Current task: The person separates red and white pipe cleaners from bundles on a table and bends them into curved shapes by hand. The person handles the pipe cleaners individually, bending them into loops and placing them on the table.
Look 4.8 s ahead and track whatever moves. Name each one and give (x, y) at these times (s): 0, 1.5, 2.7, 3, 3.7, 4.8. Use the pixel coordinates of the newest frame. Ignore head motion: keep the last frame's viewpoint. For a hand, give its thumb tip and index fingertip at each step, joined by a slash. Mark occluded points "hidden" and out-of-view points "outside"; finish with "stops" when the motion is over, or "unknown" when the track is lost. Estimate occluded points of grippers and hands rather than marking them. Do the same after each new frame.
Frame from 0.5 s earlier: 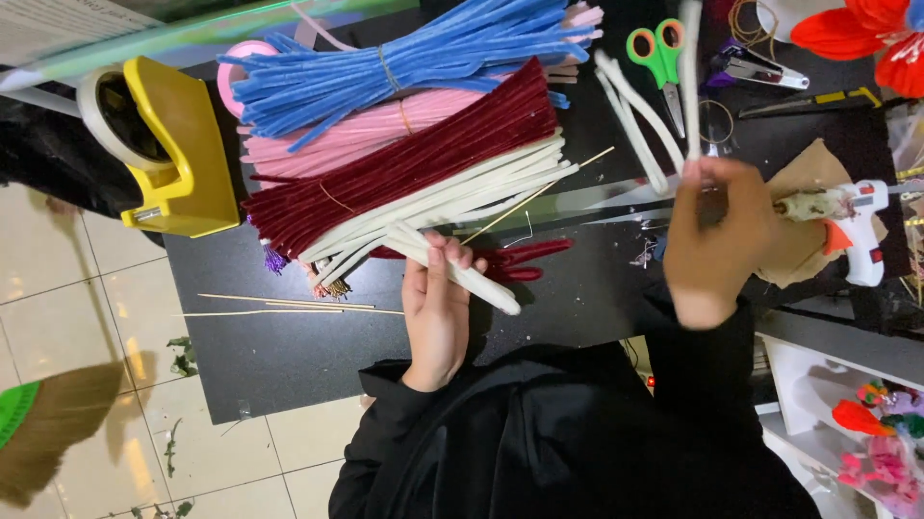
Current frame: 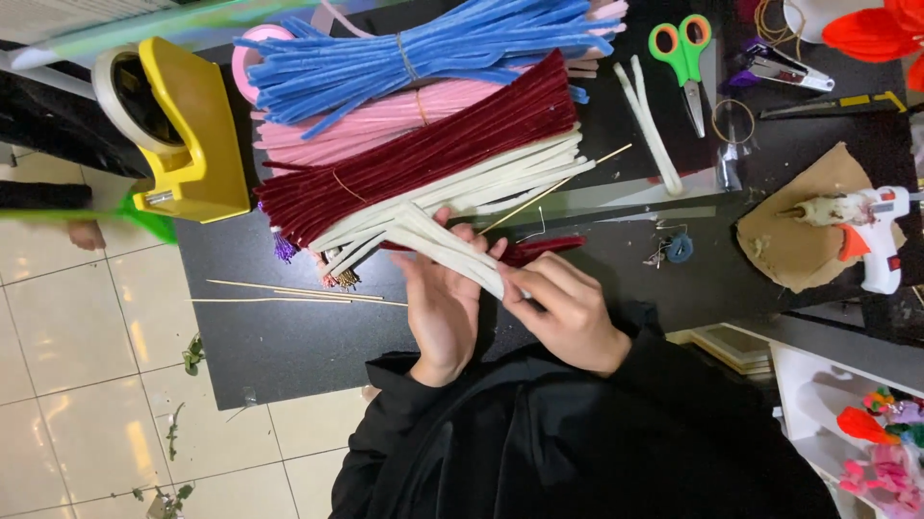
bunch of folded white pipe cleaners: (448, 249) (442, 275) (641, 128) stops
bunch of folded dark red pipe cleaners: (517, 251) (517, 251) (466, 259) (499, 250) (489, 227) (449, 237)
left hand: (397, 257)/(448, 212) (453, 277)/(465, 284) (387, 285)/(399, 273) (453, 293)/(470, 289) (541, 300)/(541, 246) (530, 286)/(528, 228)
right hand: (503, 278)/(502, 280) (500, 291)/(499, 305) (522, 263)/(516, 250) (566, 236)/(561, 231) (576, 249)/(560, 221) (539, 279)/(530, 263)

